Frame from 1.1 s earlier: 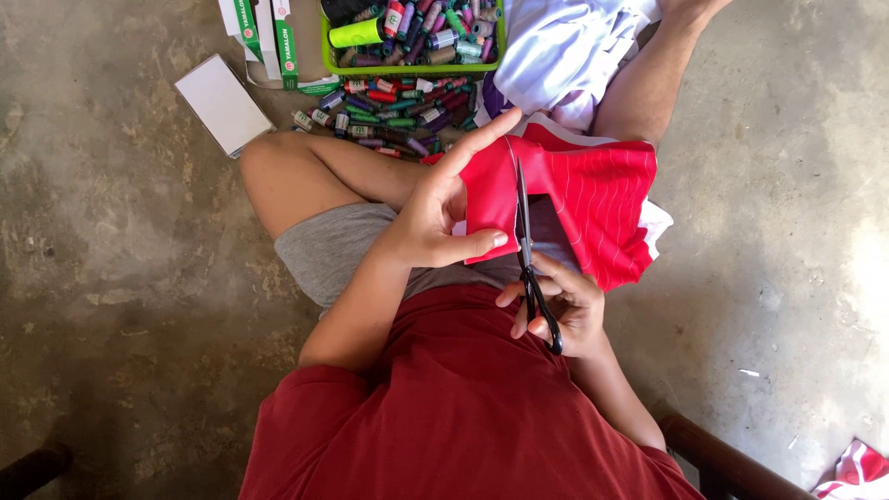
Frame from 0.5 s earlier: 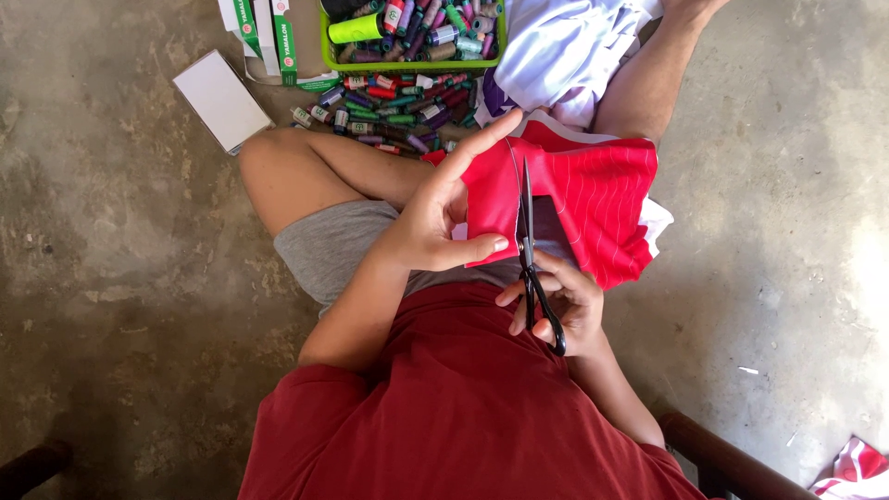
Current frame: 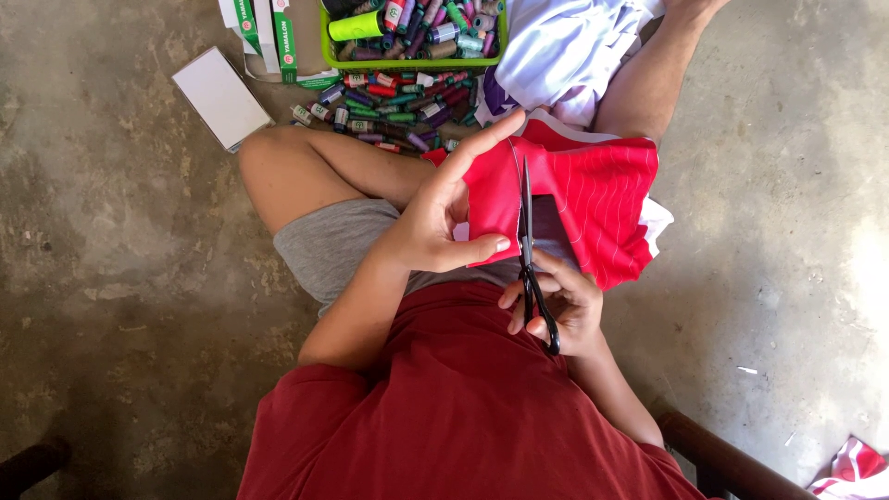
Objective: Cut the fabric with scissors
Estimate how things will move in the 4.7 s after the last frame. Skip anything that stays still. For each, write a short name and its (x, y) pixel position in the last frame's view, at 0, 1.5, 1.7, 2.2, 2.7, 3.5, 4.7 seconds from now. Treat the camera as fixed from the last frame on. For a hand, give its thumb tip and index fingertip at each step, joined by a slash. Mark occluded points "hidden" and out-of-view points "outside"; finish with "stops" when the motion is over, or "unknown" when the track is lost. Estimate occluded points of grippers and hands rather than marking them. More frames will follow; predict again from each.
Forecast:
red pinstriped fabric: (567, 193) (562, 193) (561, 193) (558, 192) (556, 192) (547, 181) (549, 186)
left hand: (512, 247)/(517, 118) (503, 248)/(510, 125) (502, 248)/(508, 125) (498, 246)/(504, 123) (491, 240)/(495, 125) (479, 175)/(465, 92) (495, 216)/(482, 105)
right hand: (530, 332)/(525, 252) (527, 330)/(524, 253) (524, 328)/(523, 253) (521, 324)/(519, 255) (513, 321)/(515, 250) (531, 306)/(519, 240) (531, 329)/(522, 246)

